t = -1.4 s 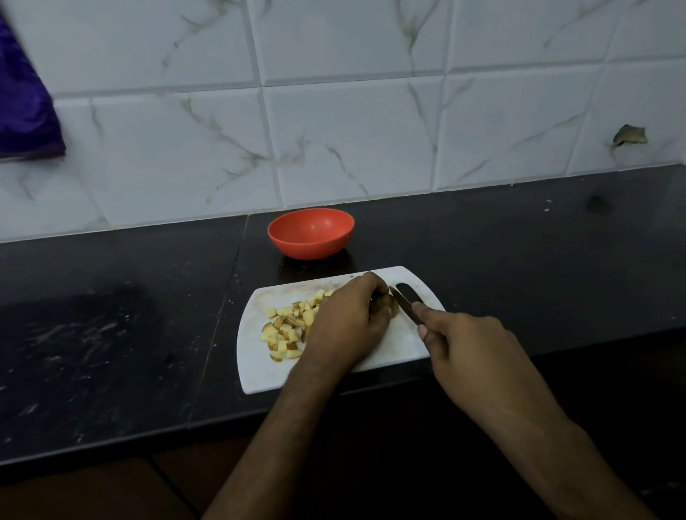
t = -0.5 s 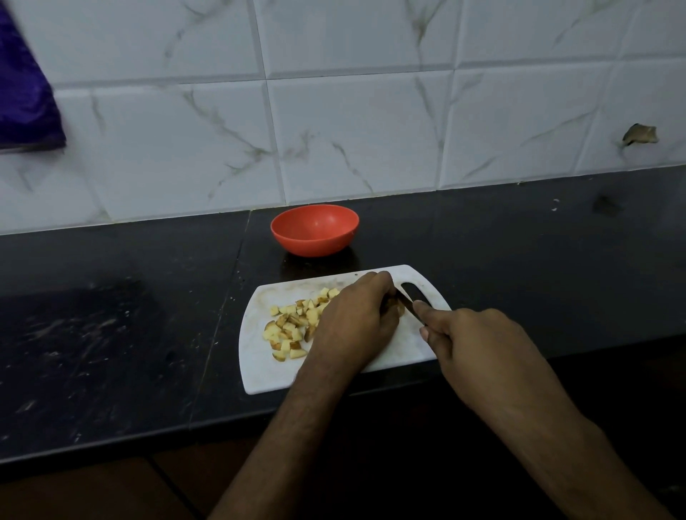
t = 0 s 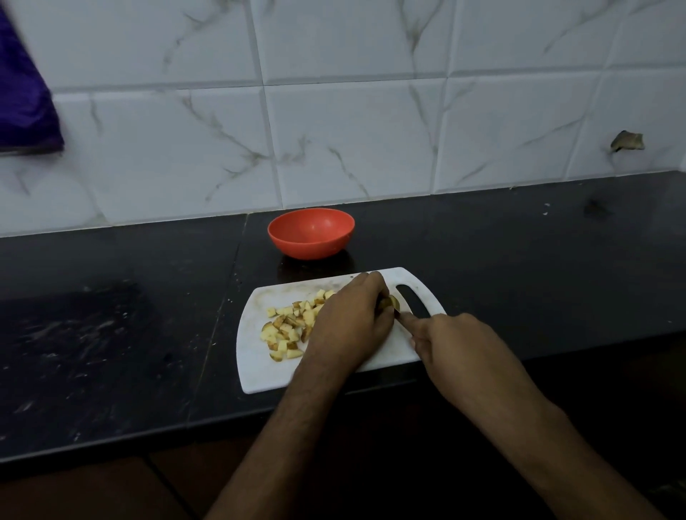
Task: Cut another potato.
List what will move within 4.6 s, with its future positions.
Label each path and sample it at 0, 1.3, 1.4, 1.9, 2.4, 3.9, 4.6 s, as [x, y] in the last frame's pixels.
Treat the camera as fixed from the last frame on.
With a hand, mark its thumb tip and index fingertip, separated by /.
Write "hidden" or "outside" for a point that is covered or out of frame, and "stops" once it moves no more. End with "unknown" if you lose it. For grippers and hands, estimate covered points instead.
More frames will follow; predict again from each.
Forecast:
small black-handled knife: [403, 317] [412, 308] [412, 309] [407, 312] [429, 337] [406, 289] [407, 300]
potato slice: hidden hidden hidden hidden hidden [354, 299] [370, 328]
left hand: [389, 302]/[385, 300] [397, 298]/[393, 294] [398, 297]/[393, 295] [394, 301]/[390, 299] [399, 310]/[392, 291] [357, 288]/[358, 279] [374, 325]/[371, 313]
right hand: [418, 330]/[396, 301] [428, 316]/[409, 296] [429, 318]/[410, 296] [416, 318]/[398, 299] [440, 340]/[421, 315] [412, 298]/[405, 271] [419, 308]/[406, 283]

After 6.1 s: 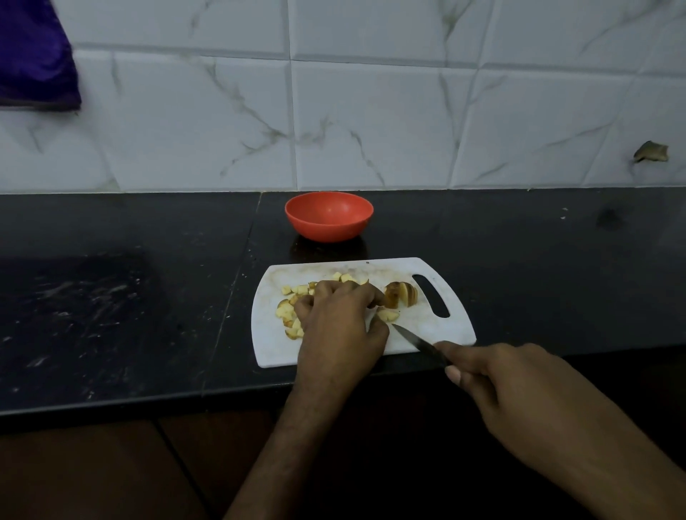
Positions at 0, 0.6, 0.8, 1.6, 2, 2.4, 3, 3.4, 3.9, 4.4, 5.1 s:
small black-handled knife: [431, 351] [438, 325] [431, 307] [421, 283] [425, 281] [425, 281] [425, 281] [432, 316] [422, 331] [415, 322] [437, 342]
potato slice: hidden hidden hidden hidden hidden [387, 288] [398, 319] [394, 315] [393, 320] [393, 320] [390, 315]
left hand: [381, 311]/[384, 289] [383, 307]/[393, 301] [382, 307]/[387, 301] [396, 302]/[384, 273] [398, 287]/[405, 277] [385, 284]/[398, 264] [410, 312]/[405, 303] [402, 310]/[392, 299] [399, 310]/[394, 296] stops
right hand: [445, 353]/[420, 331] [448, 332]/[433, 304] [444, 316]/[430, 288] [433, 288]/[420, 270] [435, 288]/[423, 269] [435, 288]/[422, 269] [433, 287]/[425, 267] [438, 324]/[427, 295] [432, 333]/[411, 301] [426, 323]/[404, 306] [453, 341]/[424, 321]

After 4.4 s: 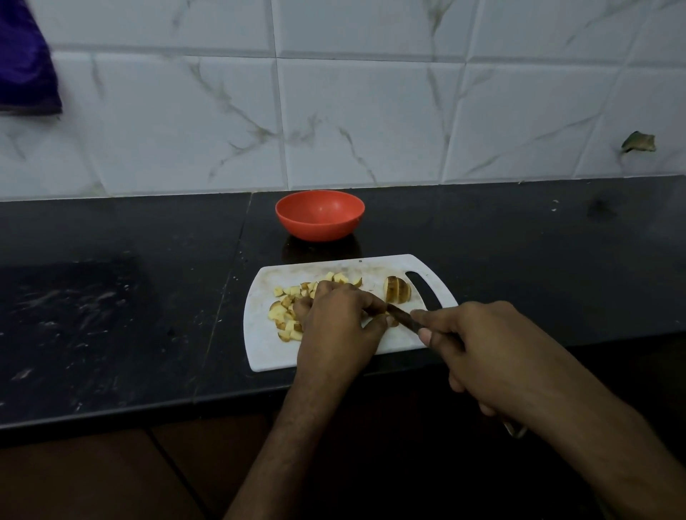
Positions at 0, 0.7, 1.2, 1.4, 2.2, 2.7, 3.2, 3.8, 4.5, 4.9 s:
small black-handled knife: [408, 321] [431, 340] [454, 326] [448, 332] [420, 331] [413, 328] [412, 331] [395, 319] [430, 336] [429, 290]
left hand: [391, 308]/[386, 296] [390, 306]/[384, 292] [389, 314]/[401, 293] [392, 313]/[395, 293] [383, 308]/[383, 300] [384, 306]/[382, 294] [387, 305]/[381, 294] [384, 305]/[381, 294] [383, 313]/[381, 285] [406, 310]/[395, 297]
right hand: [419, 321]/[397, 305] [446, 338]/[417, 320] [470, 331]/[440, 301] [461, 332]/[434, 302] [429, 336]/[411, 306] [422, 333]/[406, 294] [419, 339]/[405, 301] [401, 323]/[387, 298] [441, 342]/[419, 309] [437, 292]/[428, 264]

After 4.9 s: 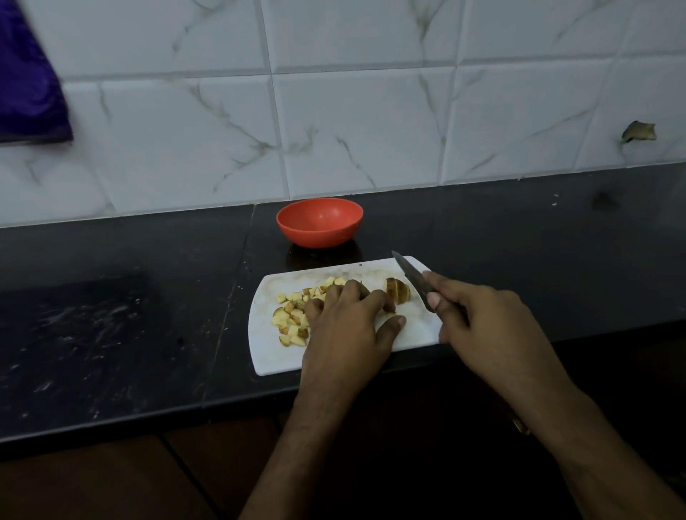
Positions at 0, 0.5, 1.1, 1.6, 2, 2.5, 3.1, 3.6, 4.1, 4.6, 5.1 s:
small black-handled knife: [424, 289] [409, 271] [415, 267] [417, 268] [417, 269] [410, 278] [408, 321] [405, 320] [399, 326] [420, 314] [398, 328]
thick potato slice: hidden hidden hidden [386, 296] [389, 315] [383, 312] stops
left hand: [403, 310]/[393, 298] [367, 302]/[369, 298] [406, 295]/[398, 263] [397, 287]/[380, 285] [398, 315]/[397, 294] [393, 311]/[388, 293] [390, 310]/[378, 295] [387, 308]/[380, 291] [387, 311]/[376, 295] [391, 313]/[376, 291] [379, 310]/[368, 298]
right hand: [432, 291]/[422, 264] [416, 275]/[408, 252] [424, 271]/[414, 251] [425, 270]/[417, 249] [424, 271]/[418, 249] [416, 284]/[410, 258] [414, 324]/[394, 296] [411, 326]/[390, 299] [418, 341]/[392, 304] [429, 323]/[411, 290] [407, 333]/[385, 308]

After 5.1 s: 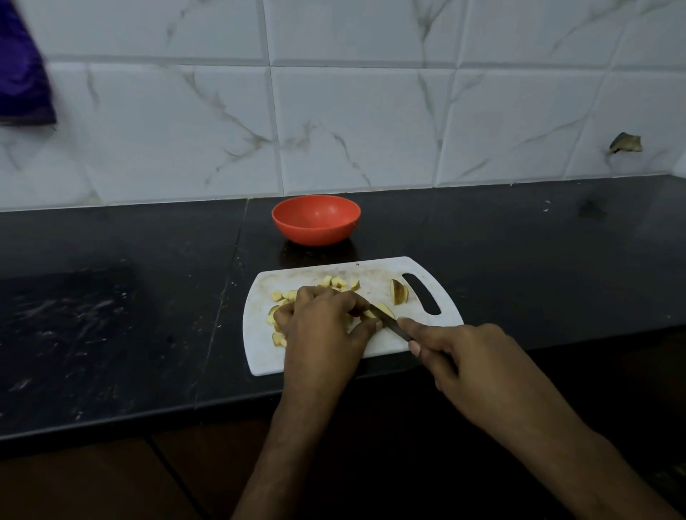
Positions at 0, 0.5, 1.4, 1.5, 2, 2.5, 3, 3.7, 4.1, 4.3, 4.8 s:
small black-handled knife: [400, 329] [400, 336] [407, 279] [407, 281] [411, 282] [411, 282] [411, 281] [403, 321] [405, 334] [402, 335] [398, 339]
thick potato slice: [378, 313] [377, 313] [386, 311] [387, 312] [385, 314] [396, 310] stops
left hand: [378, 310]/[368, 298] [378, 310]/[369, 291] [387, 307]/[382, 296] [386, 307]/[384, 296] [382, 312]/[376, 300] [384, 308]/[389, 297] [368, 308]/[372, 298] [367, 313]/[367, 303] stops
right hand: [409, 335]/[387, 309] [409, 349]/[384, 317] [416, 290]/[407, 265] [415, 290]/[405, 266] [418, 291]/[409, 265] [417, 289]/[409, 264] [419, 289]/[410, 263] [410, 331]/[395, 301] [410, 339]/[390, 312] [407, 338]/[385, 312] [402, 341]/[379, 316]

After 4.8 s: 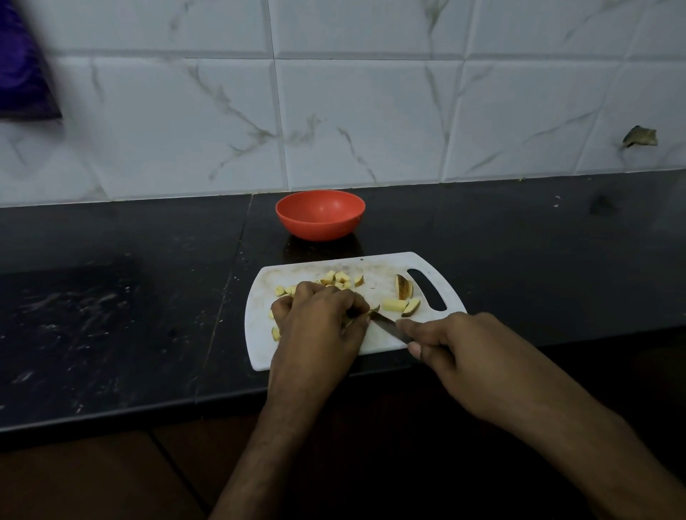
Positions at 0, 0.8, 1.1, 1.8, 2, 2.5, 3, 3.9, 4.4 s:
small black-handled knife: [402, 335] [416, 341] [425, 332] [449, 333] [449, 334] [449, 340] [431, 335] [409, 345] [407, 344]
thick potato slice: [399, 307] [399, 307] [399, 307] [400, 302] [399, 302] [386, 324] [382, 321] [376, 324] [376, 325]
left hand: [369, 310]/[367, 301] [370, 309]/[368, 303] [371, 307]/[365, 297] [382, 314]/[394, 290] [382, 312]/[392, 291] [384, 316]/[397, 305] [385, 317]/[379, 308] [374, 319]/[376, 307] [374, 319]/[377, 307]
right hand: [406, 337]/[383, 311] [427, 349]/[399, 310] [431, 339]/[408, 307] [456, 331]/[433, 305] [455, 334]/[433, 304] [453, 346]/[431, 315] [438, 338]/[417, 299] [417, 341]/[393, 305] [414, 339]/[389, 305]

